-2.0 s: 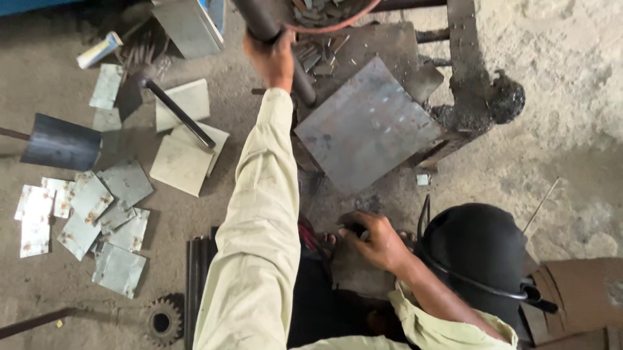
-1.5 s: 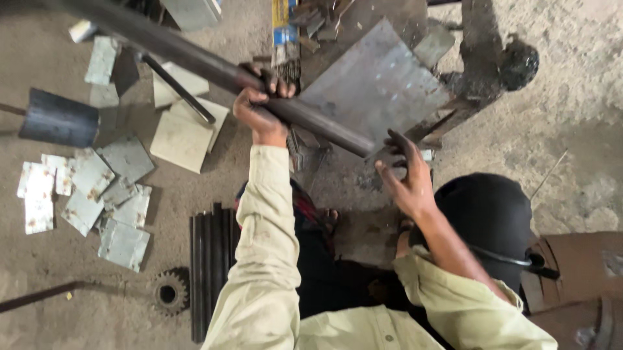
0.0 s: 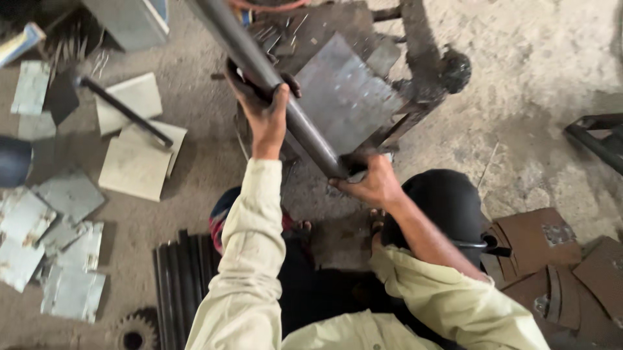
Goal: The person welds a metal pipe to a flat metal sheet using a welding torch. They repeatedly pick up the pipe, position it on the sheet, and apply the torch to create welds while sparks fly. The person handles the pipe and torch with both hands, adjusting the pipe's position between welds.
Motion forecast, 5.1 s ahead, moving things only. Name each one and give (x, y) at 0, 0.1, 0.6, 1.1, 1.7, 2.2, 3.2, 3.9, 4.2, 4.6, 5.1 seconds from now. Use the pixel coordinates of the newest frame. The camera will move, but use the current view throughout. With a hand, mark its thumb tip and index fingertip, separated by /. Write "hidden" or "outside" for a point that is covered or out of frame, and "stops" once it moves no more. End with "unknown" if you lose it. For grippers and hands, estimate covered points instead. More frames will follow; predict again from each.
dark steel pipe: (265, 80) (278, 61) (235, 74) (241, 82) (244, 77) (245, 75) (253, 60) (249, 59) (251, 60) (253, 55) (250, 54)
welding torch with electrode and cable: (490, 245) (490, 245) (490, 245) (490, 245) (490, 245) (490, 245) (490, 245) (494, 236) (564, 162) (518, 135) (506, 133)
left hand: (289, 86)/(229, 58) (301, 79)/(233, 44) (346, 62)/(332, 51) (350, 62)/(334, 50) (350, 62)/(337, 50) (353, 63)/(334, 48) (357, 54)/(339, 34) (354, 57)/(338, 43) (352, 60)/(339, 50) (357, 57)/(346, 34) (354, 54)/(335, 31)
right hand: (340, 178)/(341, 159) (355, 151)/(357, 125) (379, 58)/(391, 26) (375, 59)/(396, 34) (375, 62)/(390, 33) (380, 61)/(391, 32) (522, 210)/(519, 215) (503, 226)/(481, 222) (563, 179)/(533, 159) (434, 150)/(501, 146) (426, 151)/(496, 142)

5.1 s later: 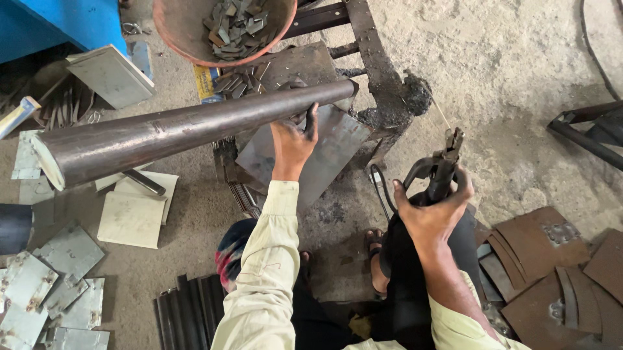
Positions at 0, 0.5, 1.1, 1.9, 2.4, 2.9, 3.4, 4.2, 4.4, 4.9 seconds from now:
welding torch with electrode and cable: (444, 170) (449, 170) (457, 173) (413, 187) (414, 185) (407, 187) (410, 188) (422, 193) (426, 206) (409, 199)
left hand: (316, 106)/(295, 89) (317, 105)/(309, 101) (317, 103)/(309, 102) (316, 107)/(307, 102) (316, 107)/(311, 101) (314, 107)/(308, 103) (316, 107)/(306, 98) (312, 106)/(297, 93) stops
right hand: (399, 184)/(459, 169) (406, 185)/(466, 170) (408, 188)/(470, 175) (375, 203)/(431, 179) (376, 202)/(424, 178) (376, 205)/(407, 178) (374, 206)/(429, 185) (379, 207)/(426, 186) (386, 219)/(446, 205) (373, 218)/(429, 197)

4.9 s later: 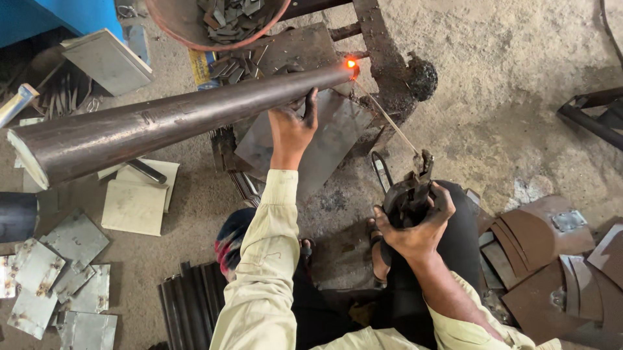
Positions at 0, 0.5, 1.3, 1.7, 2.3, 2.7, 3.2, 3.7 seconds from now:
dark steel pipe: (212, 108) (210, 109) (213, 108) (211, 108) (216, 110) (209, 100) (268, 33) (264, 29)
square gray metal sheet: (316, 134) (316, 134) (316, 134) (316, 134) (327, 130) (314, 120) (283, 94) (315, 30)
welding torch with electrode and cable: (415, 191) (414, 186) (419, 185) (448, 186) (450, 181) (455, 183) (453, 184) (423, 191)
left hand: (315, 92)/(303, 81) (315, 90)/(298, 74) (316, 90)/(308, 82) (315, 93)/(307, 87) (301, 85)/(261, 85) (269, 72)/(247, 74) (307, 46)/(292, 31) outside
right hand: (377, 209)/(436, 189) (377, 203)/(433, 182) (381, 200)/(433, 177) (397, 200)/(463, 191) (402, 196)/(467, 186) (405, 194)/(471, 184) (404, 196)/(467, 187) (385, 207)/(441, 188)

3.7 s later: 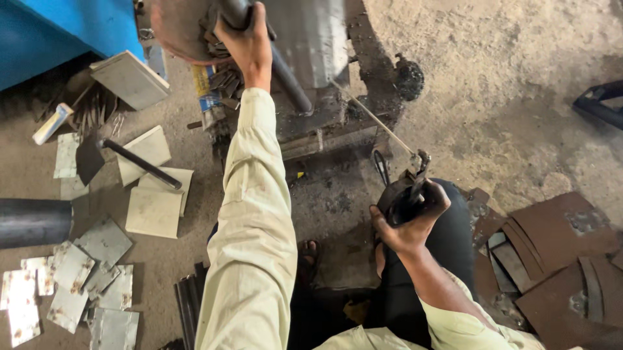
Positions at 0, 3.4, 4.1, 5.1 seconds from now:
dark steel pipe: (255, 41) hidden (181, 147) (343, 204)
square gray metal sheet: (297, 39) hidden (365, 157) (329, 197)
welding torch with electrode and cable: (413, 190) (569, 223) (595, 267) hidden
right hand: (376, 206)/(430, 186) (601, 228)/(554, 204) (587, 260)/(580, 256) (338, 212)/(339, 208)

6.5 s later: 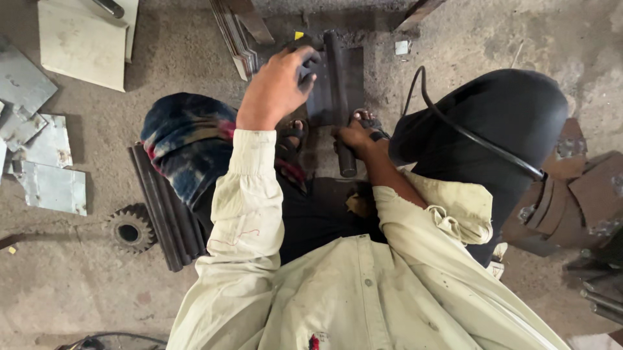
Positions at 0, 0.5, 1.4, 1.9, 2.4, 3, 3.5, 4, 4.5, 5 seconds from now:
left hand: (315, 78)/(314, 56) (323, 71)/(320, 48) (337, 109)/(327, 112) (354, 115)/(330, 116) (350, 115)/(333, 108) (328, 68)/(302, 54) (331, 70)/(306, 54) (314, 66)/(296, 52) (333, 108)/(326, 109) (347, 123)/(333, 128)
right hand: (332, 133)/(338, 127) (333, 131)/(336, 130) (337, 135)/(353, 119) (339, 130)/(349, 122) (335, 130)/(339, 128) (332, 130)/(337, 133) (339, 121)/(348, 126) (346, 111)/(355, 114) (326, 150)/(337, 145) (328, 159)/(341, 150)

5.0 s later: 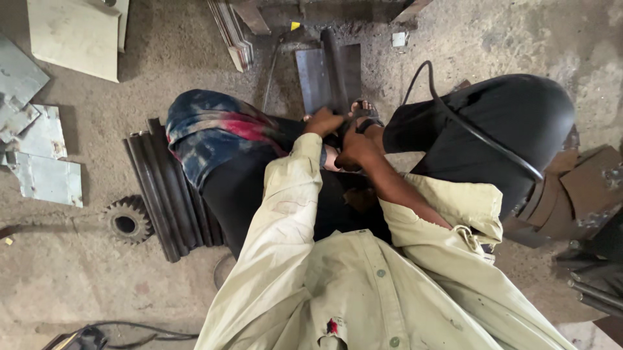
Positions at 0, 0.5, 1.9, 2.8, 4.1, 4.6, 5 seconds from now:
square gray metal sheet: (327, 78) (330, 75) (330, 83) (329, 76) (331, 72) (333, 70) (325, 62)
left hand: (349, 115)/(333, 119) (359, 115)/(340, 115) (335, 20)/outside (301, 16)/outside (317, 23)/(300, 17) (312, 20)/outside (350, 81)/(329, 84)
right hand: (330, 152)/(342, 143) (342, 164)/(354, 151) (336, 119)/(335, 117) (334, 123)/(336, 123) (340, 112)/(340, 113) (340, 106)/(340, 113) (348, 96)/(346, 98)

